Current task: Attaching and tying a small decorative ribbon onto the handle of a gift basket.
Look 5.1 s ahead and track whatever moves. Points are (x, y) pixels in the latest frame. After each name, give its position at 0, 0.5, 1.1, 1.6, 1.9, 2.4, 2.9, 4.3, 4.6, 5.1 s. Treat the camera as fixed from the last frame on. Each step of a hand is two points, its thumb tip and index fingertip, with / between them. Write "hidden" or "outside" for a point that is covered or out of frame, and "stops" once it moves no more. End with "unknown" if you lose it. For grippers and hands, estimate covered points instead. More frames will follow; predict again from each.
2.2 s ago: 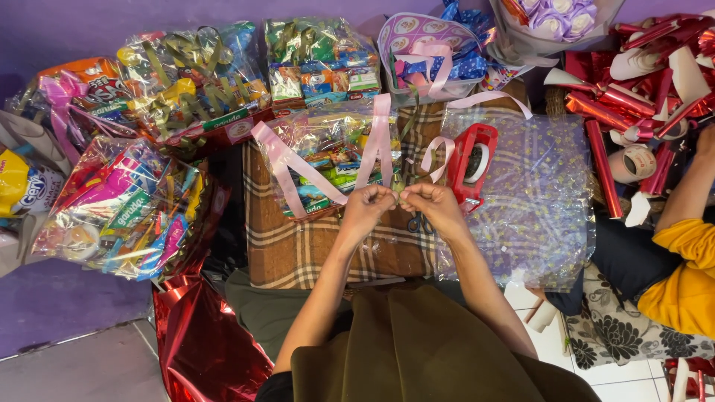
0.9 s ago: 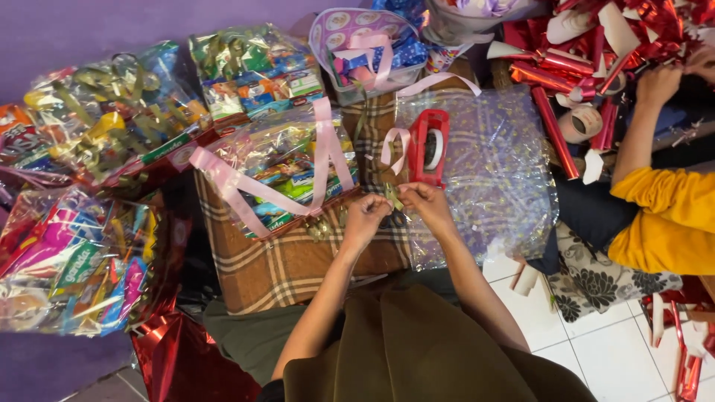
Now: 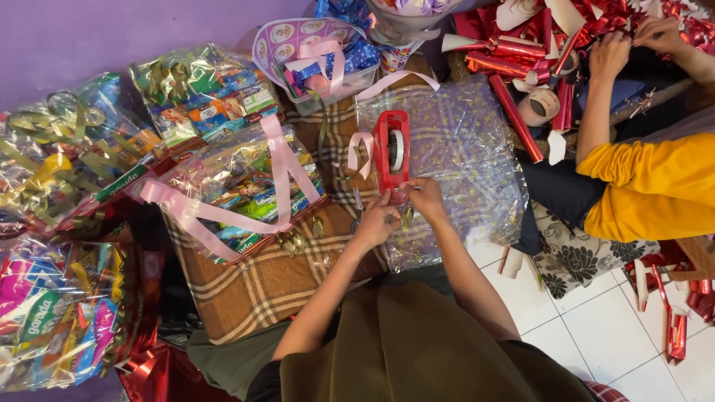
small olive-green ribbon: (406, 214) (401, 218) (355, 199) (317, 219) (314, 224) (314, 221) (320, 225) (285, 216) stops
left hand: (401, 223)/(400, 220) (396, 226)/(396, 221) (353, 205)/(352, 203) (315, 230)/(313, 228) (314, 236)/(312, 234) (315, 239)/(313, 234) (315, 242)/(314, 238) (277, 221)/(283, 223) stops
right hand: (405, 189)/(404, 187) (402, 201)/(405, 200) (384, 200)/(381, 195) (339, 220)/(328, 196) (328, 231)/(317, 209) (322, 231)/(313, 204) (325, 234)/(326, 224) (306, 217)/(301, 209) (295, 222)/(288, 214) (295, 220)/(288, 212)

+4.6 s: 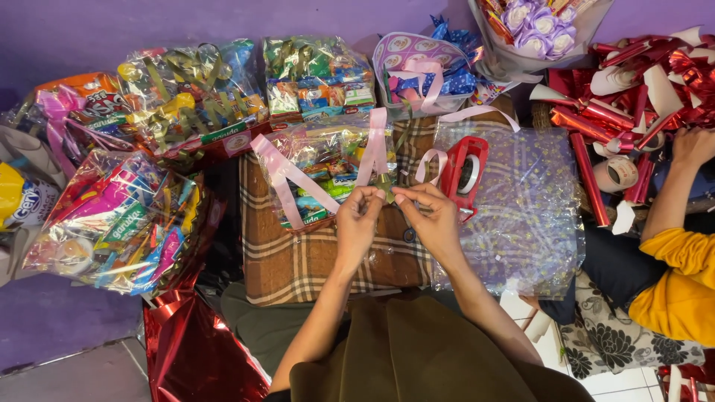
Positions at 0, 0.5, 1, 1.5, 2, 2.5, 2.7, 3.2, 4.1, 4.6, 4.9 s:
small olive-green ribbon: (387, 191) (387, 191) (390, 195) (394, 193) (394, 196) (399, 192) (401, 196) (398, 199) (467, 231) (459, 242) (457, 244)
left hand: (381, 193)/(385, 195) (383, 194)/(386, 196) (388, 196)/(391, 200) (393, 200)/(390, 196) (391, 202)/(390, 203) (393, 199)/(392, 197) (394, 207)/(391, 204) (398, 203)/(396, 198) (463, 247)/(461, 243) (457, 250)/(456, 246) (456, 251)/(456, 245)
right hand: (397, 200)/(394, 191) (397, 199)/(394, 190) (395, 199)/(395, 191) (399, 197)/(396, 194) (394, 200)/(396, 199) (398, 197)/(397, 198) (393, 200)/(396, 179) (404, 199)/(404, 193) (472, 216)/(472, 212) (474, 224)/(474, 225) (469, 227)/(471, 226)

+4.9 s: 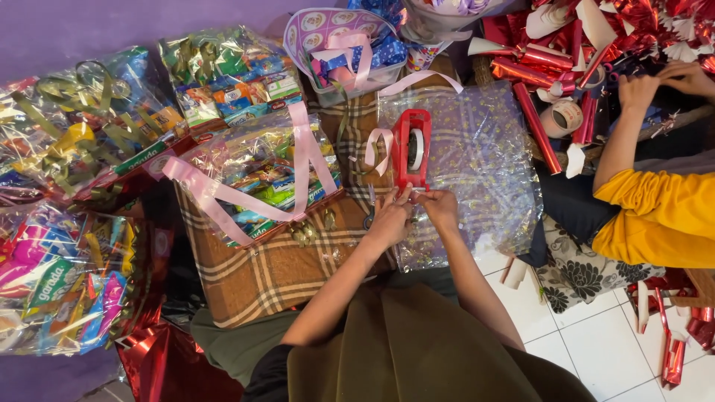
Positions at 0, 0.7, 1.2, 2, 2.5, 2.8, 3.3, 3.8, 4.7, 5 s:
small olive-green ribbon: (407, 220) (407, 217) (347, 193) (326, 210) (325, 209) (324, 203) (314, 200) (315, 200) (297, 200) (298, 198)
left hand: (407, 227)/(406, 221) (406, 223)/(404, 217) (346, 199)/(342, 192) (323, 220)/(320, 194) (324, 221)/(321, 197) (321, 219)/(319, 196) (310, 211)/(301, 193) (316, 209)/(306, 196) (294, 201)/(290, 197) (298, 201)/(295, 196)
right hand: (416, 199)/(419, 197) (419, 195)/(422, 195) (387, 188)/(384, 182) (338, 215)/(331, 182) (335, 219)/(323, 186) (332, 219)/(326, 183) (334, 195)/(328, 179) (321, 209)/(319, 179) (311, 219)/(304, 205) (311, 214)/(304, 199)

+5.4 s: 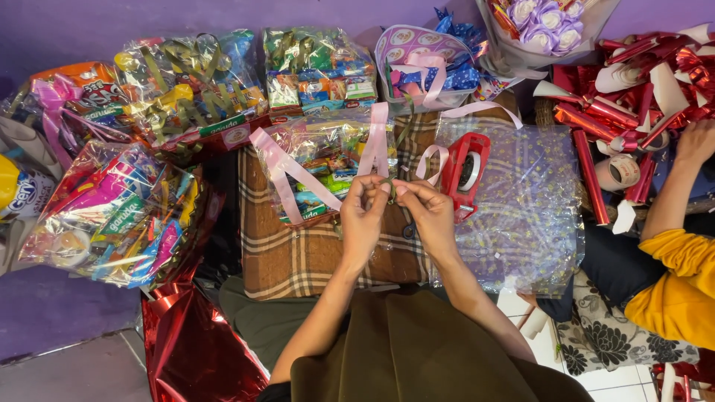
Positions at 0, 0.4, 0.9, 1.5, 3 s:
left hand: (387, 186)/(385, 181) (391, 189)/(389, 182) (388, 189)/(387, 182) (392, 195)/(391, 196) (380, 194)/(380, 192)

